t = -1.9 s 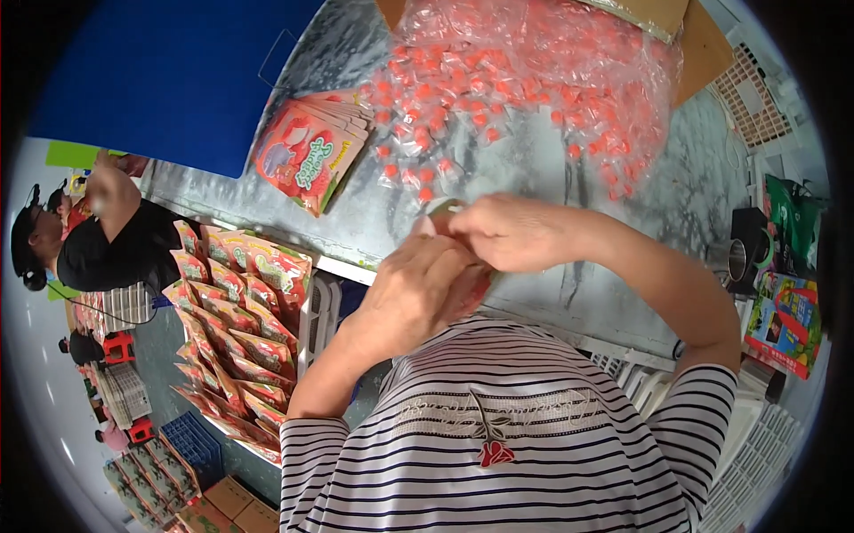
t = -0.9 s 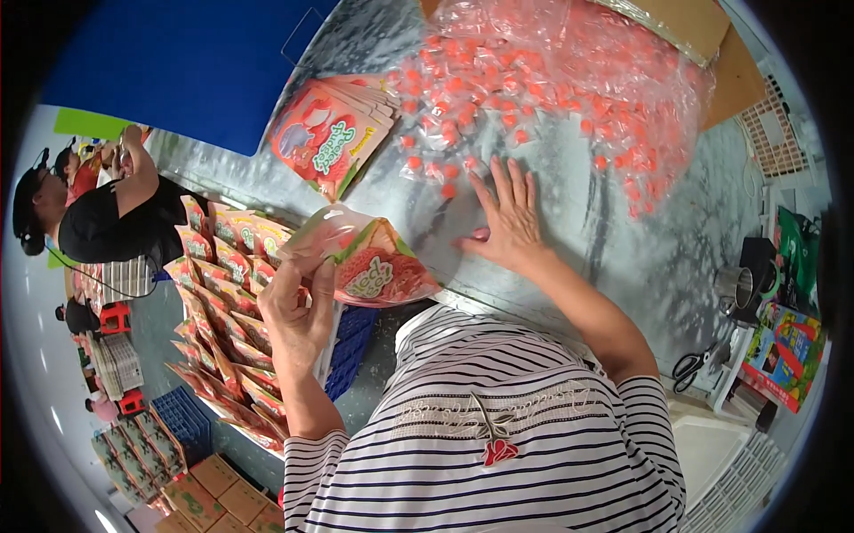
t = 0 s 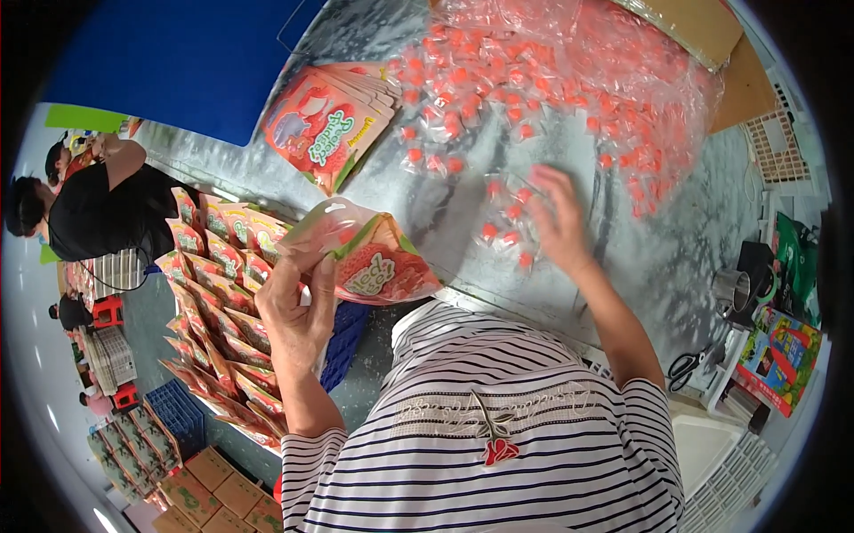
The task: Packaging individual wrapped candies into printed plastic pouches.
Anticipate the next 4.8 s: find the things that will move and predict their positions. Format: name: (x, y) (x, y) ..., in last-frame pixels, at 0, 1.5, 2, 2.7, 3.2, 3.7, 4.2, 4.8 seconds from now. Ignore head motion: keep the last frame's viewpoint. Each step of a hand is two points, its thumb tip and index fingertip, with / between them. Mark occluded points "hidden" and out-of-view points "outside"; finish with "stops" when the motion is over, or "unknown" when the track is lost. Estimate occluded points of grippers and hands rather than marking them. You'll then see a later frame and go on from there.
red printed Peeled Fudge pouch: (363, 256) (523, 248) (520, 243) (527, 300) (521, 262) (501, 270) (509, 268) (467, 281)
handful of wrapped red candies: (511, 221) (534, 201) hidden hidden hidden hidden hidden hidden
left hand: (328, 263)/(325, 256) (512, 276)/(519, 262) (522, 275)/(526, 264) (525, 269)/(532, 263) (471, 232)/(485, 228) (448, 216)/(465, 235) (490, 243)/(496, 243) (468, 257)/(472, 251)
right hand: (525, 206)/(530, 178) (518, 180)/(520, 184) (547, 249)/(540, 228) (545, 340)/(566, 316) (567, 274)/(582, 203) (560, 256)/(553, 251) (542, 247)/(531, 242) (518, 245)/(510, 236)

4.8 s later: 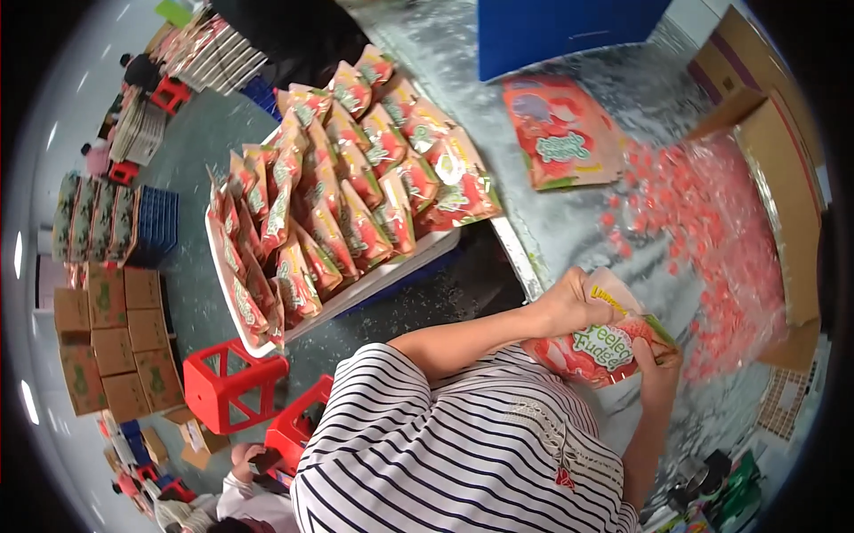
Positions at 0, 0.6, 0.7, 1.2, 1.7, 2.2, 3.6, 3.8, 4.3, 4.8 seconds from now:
red printed Peeled Fudge pouch: (600, 336) (561, 232) (542, 213) (389, 151) (391, 172) hidden hidden hidden hidden hidden
red printed Peeled Fudge pouch: (554, 133) (554, 133) (554, 133) (554, 133) (554, 133) (555, 127) (602, 336) (602, 344) (583, 317) (612, 323)
left hand: (616, 321)/(617, 319) (382, 190)/(391, 171) (382, 190)/(386, 178) (328, 201)/(332, 201) (382, 183)/(400, 163) (541, 188)/(552, 170) (584, 347)/(612, 341) (581, 349)/(605, 340) (567, 347)/(584, 339) (594, 341)/(613, 325)
right hand: (636, 337)/(633, 328) (618, 239)/(612, 218) (600, 221)/(595, 201) (421, 149)/(422, 139) (502, 231)/(494, 231) (609, 294)/(594, 289) (600, 350)/(598, 357) (607, 346)/(594, 352) (597, 339)/(599, 332) (656, 262)/(672, 243)

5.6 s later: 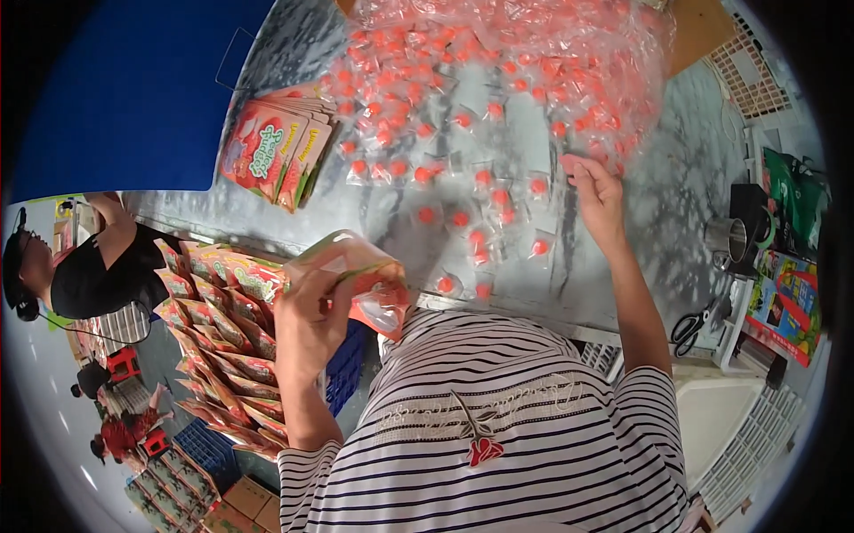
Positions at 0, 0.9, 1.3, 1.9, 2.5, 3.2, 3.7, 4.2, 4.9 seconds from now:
red printed Peeled Fudge pouch: (352, 280) (354, 293) (357, 290) (352, 290) (361, 296) (386, 282) (429, 273) (425, 261) (443, 255)
handful of wrapped red candies: (499, 213) (498, 217) (513, 230) (545, 231) (548, 223) (551, 250) (545, 208) (470, 213) hidden
left hand: (347, 283)/(342, 283) (347, 293)/(338, 297) (352, 288)/(345, 286) (348, 290)/(341, 289) (342, 297)/(338, 294) (373, 280)/(367, 277) (427, 264)/(427, 247) (474, 279)/(477, 262) (452, 249)/(447, 235)
right hand: (576, 167)/(565, 157) (500, 207)/(493, 176) (480, 232)/(486, 207) (508, 293)/(505, 283) (432, 225)/(431, 179) (535, 312)/(534, 242) (534, 205)/(530, 200) (465, 223)/(479, 212) (515, 177)/(502, 187)

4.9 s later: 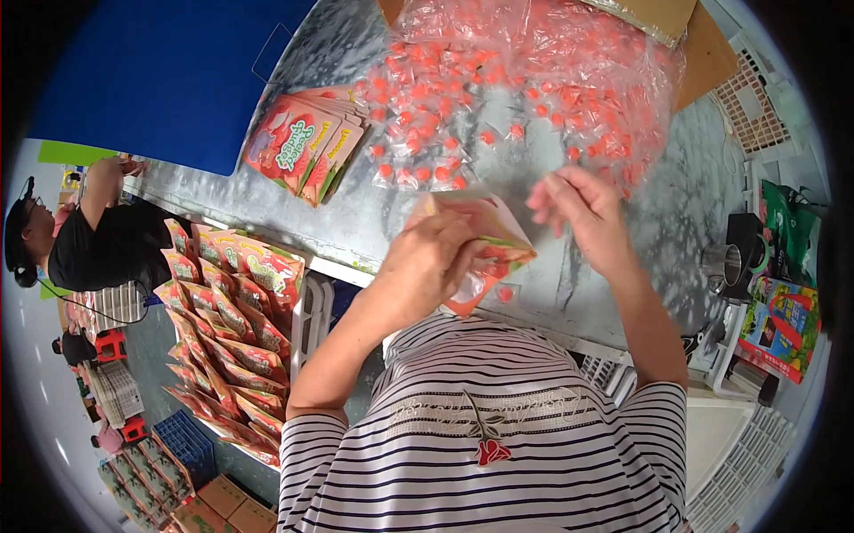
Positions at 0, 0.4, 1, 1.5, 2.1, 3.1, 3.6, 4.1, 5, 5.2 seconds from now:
red printed Peeled Fudge pouch: (474, 249) (465, 260) (385, 270) (341, 281) (362, 266) (444, 257) (424, 271) (341, 284) (359, 277) (363, 276)
handful of wrapped red candies: hidden hidden (474, 204) (466, 189) (507, 218) (462, 208) hidden hidden hidden hidden
handful of wrapped red candies: hidden hidden hidden hidden hidden hidden hidden (487, 138) (471, 193) (472, 199)
left hand: (477, 249)/(474, 236) (468, 274)/(464, 264) (377, 286)/(372, 276) (335, 288)/(321, 296) (356, 273)/(342, 279) (468, 263)/(472, 248) (454, 301)/(453, 288) (344, 298)/(335, 295) (362, 290)/(351, 290) (366, 288)/(354, 289)
right hand: (539, 189)/(525, 198) (521, 270)/(525, 258) (536, 195)/(524, 194) (454, 213)/(444, 175) (512, 247)/(510, 180) (474, 197)/(460, 189) (458, 300)/(457, 268) (467, 140)/(487, 117) (477, 203)/(482, 154) (468, 216)/(471, 157)

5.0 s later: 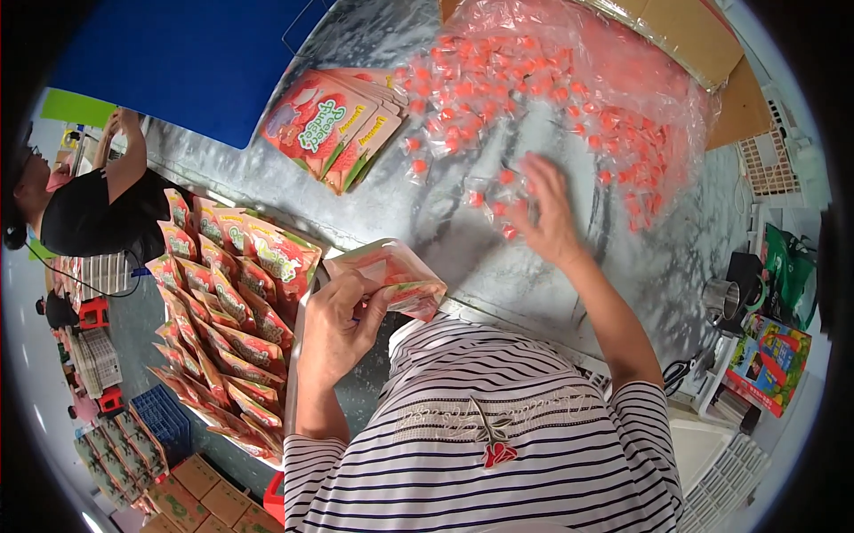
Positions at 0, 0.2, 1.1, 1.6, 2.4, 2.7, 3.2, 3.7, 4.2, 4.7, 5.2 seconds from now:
red printed Peeled Fudge pouch: (387, 278) (390, 278) (511, 246) (514, 246) (532, 275) (537, 289) (514, 270) (502, 271) (507, 274) (504, 269) (520, 285)
handful of wrapped red candies: (502, 203) (501, 208) (578, 194) hidden hidden hidden hidden hidden hidden hidden hidden
left hand: (389, 293)/(376, 292) (393, 291)/(381, 291) (521, 266)/(504, 262) (520, 270)/(506, 267) (516, 276)/(526, 254) (530, 296)/(544, 266) (479, 246)/(496, 247) (476, 239)/(479, 240) (509, 253)/(511, 248) (494, 247)/(495, 246) (522, 270)/(526, 263)
right hand: (506, 213)/(518, 166) (494, 224)/(506, 166) (593, 165)/(573, 147) (556, 267)/(577, 204) (561, 323)/(576, 291) (554, 328)/(556, 310) (556, 264)/(578, 223) (556, 246)/(548, 246) (537, 254)/(529, 244) (547, 245)/(535, 242) (548, 277)/(553, 257)

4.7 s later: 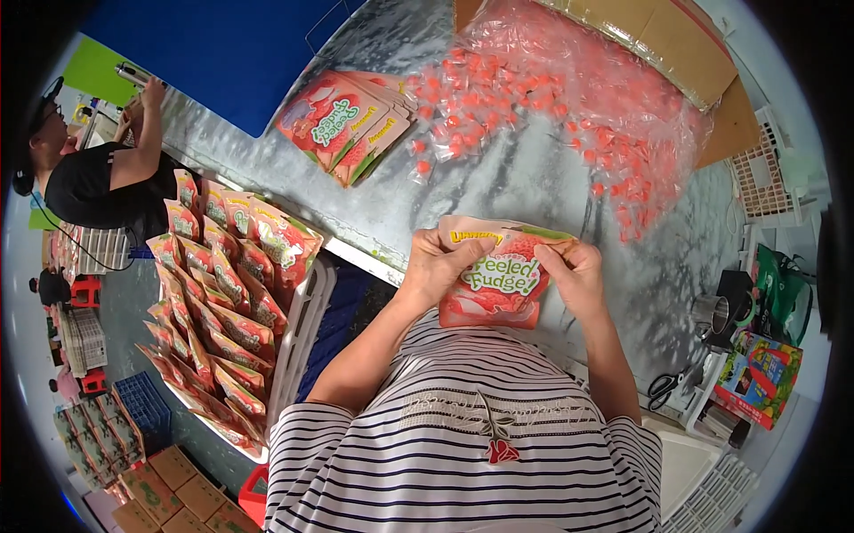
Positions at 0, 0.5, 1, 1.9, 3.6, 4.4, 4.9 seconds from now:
red printed Peeled Fudge pouch: (496, 272) (511, 287) (512, 286) (404, 220) (256, 262) hidden hidden
left hand: (488, 244)/(489, 243) (514, 266)/(518, 260) (497, 262)/(503, 263) (241, 229)/(234, 221) (174, 283)/(177, 287) (183, 268)/(181, 270) (302, 218)/(288, 189)
right hand: (539, 246)/(528, 243) (538, 273)/(544, 255) (530, 268)/(545, 260) (409, 219)/(405, 213) (286, 210)/(288, 204) (433, 145)/(434, 132) (380, 148)/(365, 144)

